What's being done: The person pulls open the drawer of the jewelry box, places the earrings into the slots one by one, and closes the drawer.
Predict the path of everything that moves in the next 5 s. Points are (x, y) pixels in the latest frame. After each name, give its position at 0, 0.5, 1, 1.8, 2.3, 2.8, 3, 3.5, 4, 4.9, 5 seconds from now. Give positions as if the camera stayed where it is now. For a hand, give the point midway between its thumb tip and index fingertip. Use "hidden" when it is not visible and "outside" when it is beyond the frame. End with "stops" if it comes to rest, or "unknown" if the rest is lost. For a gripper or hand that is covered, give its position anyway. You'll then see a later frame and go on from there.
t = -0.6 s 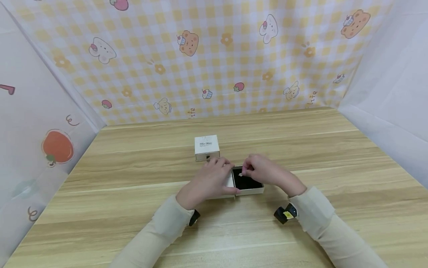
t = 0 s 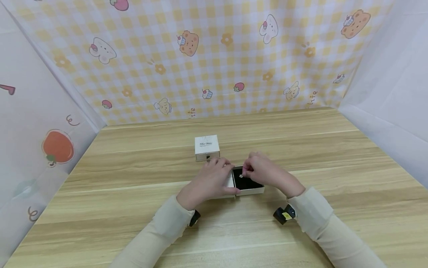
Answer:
right hand: (242, 177) (242, 178) (241, 176) (241, 176) (242, 175) (241, 175) (240, 176) (240, 176) (245, 172) (274, 175) (276, 176)

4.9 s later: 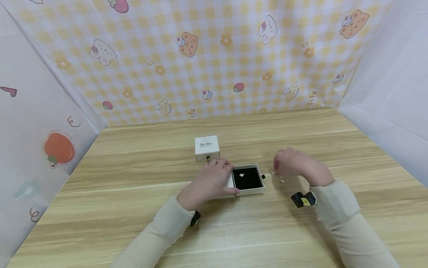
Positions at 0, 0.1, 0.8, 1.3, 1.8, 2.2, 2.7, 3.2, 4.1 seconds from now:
small silver stud earring: hidden hidden hidden hidden hidden hidden hidden (262, 163) (243, 169)
left hand: (235, 180) (235, 180) (235, 181) (235, 180) (235, 180) (235, 180) (235, 180) (237, 176) (240, 171)
right hand: (274, 175) (276, 175) (280, 176) (280, 176) (281, 175) (280, 175) (273, 170) (264, 164) (244, 172)

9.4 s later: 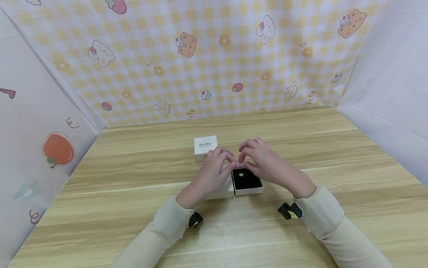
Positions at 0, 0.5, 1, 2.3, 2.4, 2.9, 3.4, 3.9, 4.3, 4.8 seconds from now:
small silver stud earring: (237, 164) (238, 163) (238, 162) (240, 167) (240, 168) (243, 173) (243, 179) (243, 182) stops
left hand: (233, 166) (233, 166) (233, 165) (236, 169) (237, 171) (237, 178) stops
right hand: (240, 165) (240, 164) (240, 163) (242, 167) (242, 168) (244, 174) (245, 179) (244, 183) stops

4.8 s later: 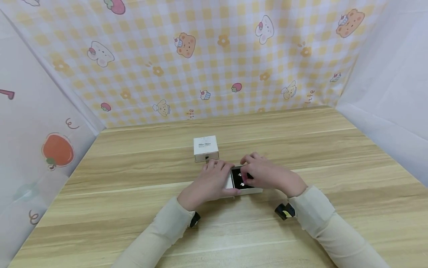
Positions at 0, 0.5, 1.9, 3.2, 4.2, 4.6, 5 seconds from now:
left hand: (236, 180) (236, 180) (236, 179) (217, 181) stops
right hand: (244, 184) (245, 182) (245, 174) (251, 177) stops

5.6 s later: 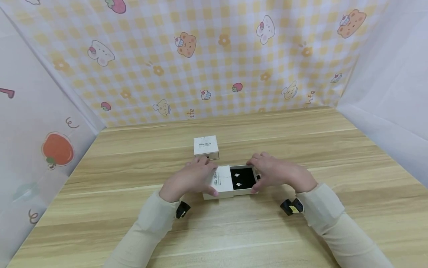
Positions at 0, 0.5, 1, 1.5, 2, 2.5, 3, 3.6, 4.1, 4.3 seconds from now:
right hand: (247, 179) (244, 179) (242, 179) (241, 179) (240, 179) (236, 179) (232, 179) stops

